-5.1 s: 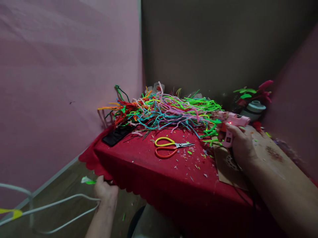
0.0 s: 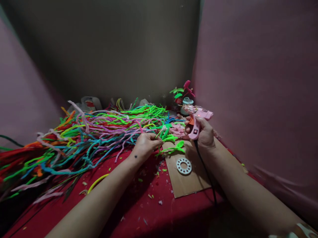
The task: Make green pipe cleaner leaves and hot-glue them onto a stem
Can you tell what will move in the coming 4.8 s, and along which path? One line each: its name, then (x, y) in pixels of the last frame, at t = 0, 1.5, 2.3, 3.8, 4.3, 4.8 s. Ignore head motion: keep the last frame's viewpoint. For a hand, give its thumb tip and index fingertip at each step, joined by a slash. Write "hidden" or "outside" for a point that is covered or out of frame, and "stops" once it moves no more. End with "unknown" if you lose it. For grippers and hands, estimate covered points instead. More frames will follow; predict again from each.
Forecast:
pink hot glue gun: (198, 118) (175, 130) (166, 137) (168, 139) (168, 139) (190, 149)
thin stem with white flower: (158, 135) (134, 127) (136, 128) (136, 127) (136, 127) (126, 126)
green pipe cleaner leaf: (168, 139) (146, 122) (147, 123) (147, 123) (147, 123) (140, 117)
left hand: (164, 142)/(163, 144) (145, 130)/(143, 133) (147, 131)/(144, 133) (147, 132)/(144, 132) (147, 132)/(143, 133) (139, 128)/(136, 127)
right hand: (196, 117)/(189, 117) (176, 135)/(170, 139) (170, 143)/(166, 140) (169, 145)/(164, 138) (169, 144)/(164, 137) unknown

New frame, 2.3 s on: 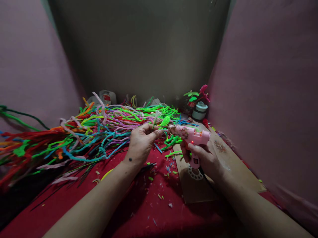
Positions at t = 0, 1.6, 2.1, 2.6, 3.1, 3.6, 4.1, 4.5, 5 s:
pink hot glue gun: (194, 138) (194, 140) (194, 140) (208, 153) (218, 161) (228, 168) stops
thin stem with white flower: (154, 125) (154, 124) (154, 124) (145, 122) (152, 125) (165, 131) (169, 131) (171, 130) (176, 133)
green pipe cleaner leaf: (165, 122) (165, 122) (165, 122) (160, 115) (162, 116) (179, 126) (185, 127) stops
left hand: (166, 130)/(160, 131) (165, 130)/(161, 130) (165, 130)/(160, 131) (158, 125)/(154, 124) (164, 129)/(160, 129) (178, 140)/(173, 141) (175, 134)/(176, 136) (170, 132)/(170, 137) (174, 137)/(173, 144)

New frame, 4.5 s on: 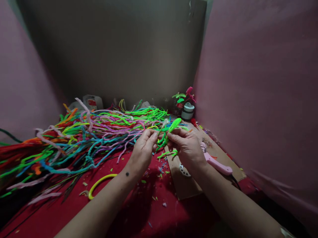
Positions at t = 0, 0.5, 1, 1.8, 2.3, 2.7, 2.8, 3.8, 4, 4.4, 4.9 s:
thin stem with white flower: (160, 132) (165, 134) (166, 136) (167, 141) stops
green pipe cleaner leaf: (174, 125) (175, 127) (175, 128) (175, 129) (175, 132) stops
left hand: (159, 134)/(160, 139) (163, 138)/(163, 145) (164, 141)/(165, 146) (165, 138)/(163, 138) (166, 141)/(163, 144) (167, 143)/(163, 145) (167, 143)/(163, 146) (166, 143)/(167, 143) (162, 138)/(162, 144) (158, 134)/(154, 148) (167, 142)/(167, 143)
right hand: (168, 134)/(169, 135) (167, 135)/(169, 135) (167, 136)/(167, 135) (170, 134)/(169, 137) (166, 141)/(168, 142) (166, 143)/(169, 141) (166, 144)/(169, 142) (168, 142)/(170, 143) (167, 142)/(168, 141) (170, 139)/(171, 140) (168, 141)/(171, 142)

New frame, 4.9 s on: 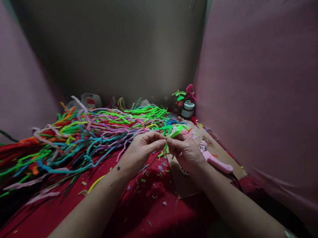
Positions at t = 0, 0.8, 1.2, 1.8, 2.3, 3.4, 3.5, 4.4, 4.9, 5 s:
thin stem with white flower: (168, 139) (168, 141) (172, 139) (172, 139) (167, 140) (168, 141) (168, 141) (150, 134) (161, 139) (167, 144)
green pipe cleaner leaf: (175, 132) (173, 133) (178, 130) (177, 130) (174, 133) (169, 131) (170, 131) (150, 119) (162, 128) (169, 132)
green pipe cleaner leaf: hidden hidden hidden hidden hidden hidden hidden (175, 149) (180, 145) (180, 144)
left hand: (167, 141)/(166, 142) (169, 145)/(169, 156) (161, 153)/(164, 151) (159, 154)/(151, 161) (167, 142)/(168, 153) (169, 147)/(167, 147) (170, 148)/(166, 148) (154, 132)/(152, 132) (164, 141)/(162, 142) (172, 147)/(170, 148)
right hand: (167, 140)/(171, 141) (167, 143)/(167, 143) (172, 136)/(177, 139) (171, 139)/(172, 137) (166, 144)/(166, 142) (172, 139)/(180, 148) (172, 139)/(180, 148) (184, 148)/(181, 149) (185, 140)/(180, 138) (186, 141)/(181, 139)

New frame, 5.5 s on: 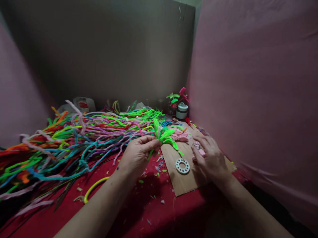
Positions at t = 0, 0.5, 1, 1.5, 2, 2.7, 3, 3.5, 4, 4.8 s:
pink hot glue gun: (201, 151) (201, 155) (204, 136) (167, 133) (170, 134) (172, 135) (172, 136) (173, 136) (186, 143) (199, 151)
thin stem with white flower: (158, 138) (155, 135) (143, 131) (133, 128) (138, 128) (141, 129) (141, 129) (141, 128) (138, 128) (141, 130)
green pipe cleaner leaf: (157, 126) (154, 124) (140, 119) (130, 116) (135, 116) (138, 117) (138, 117) (138, 117) (134, 116) (137, 118)
green pipe cleaner leaf: (167, 134) (164, 132) (152, 124) (140, 118) (145, 120) (147, 121) (147, 121) (147, 121) (145, 119) (149, 121)
left hand: (162, 141)/(159, 143) (159, 139)/(155, 141) (148, 131)/(143, 132) (137, 126)/(134, 129) (141, 129)/(138, 130) (143, 130)/(140, 132) (142, 130)/(140, 132) (143, 130)/(140, 132) (141, 129)/(138, 131) (145, 130)/(142, 131)
right hand: (194, 148)/(191, 139) (202, 161)/(200, 151) (198, 150)/(191, 137) (162, 142)/(157, 130) (165, 143)/(161, 141) (166, 145)/(162, 139) (166, 145)/(161, 132) (167, 147)/(165, 147) unknown

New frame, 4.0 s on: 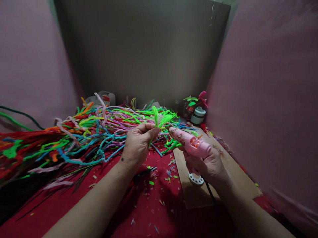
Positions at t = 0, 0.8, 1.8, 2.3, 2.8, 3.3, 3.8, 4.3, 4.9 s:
pink hot glue gun: (205, 152) (216, 162) (228, 170) stops
thin stem with white flower: (158, 127) (160, 130) (170, 137) (172, 139) (174, 141) (175, 143) (178, 147) (181, 147) (170, 141)
green pipe cleaner leaf: (156, 115) (159, 117) (169, 123) (172, 126) (173, 128) (174, 129) (177, 134) (179, 135) (165, 123)
green pipe cleaner leaf: (166, 119) (169, 122) (186, 129) (184, 130) (184, 132) (184, 133) (187, 137) (189, 137) (177, 121)
left hand: (161, 129)/(157, 130) (165, 131)/(160, 131) (175, 138)/(170, 141) (176, 141)/(173, 143) (178, 144)/(173, 147) (178, 147)/(174, 149) (182, 154)/(176, 152) (183, 156)/(179, 153) (176, 142)/(172, 141)

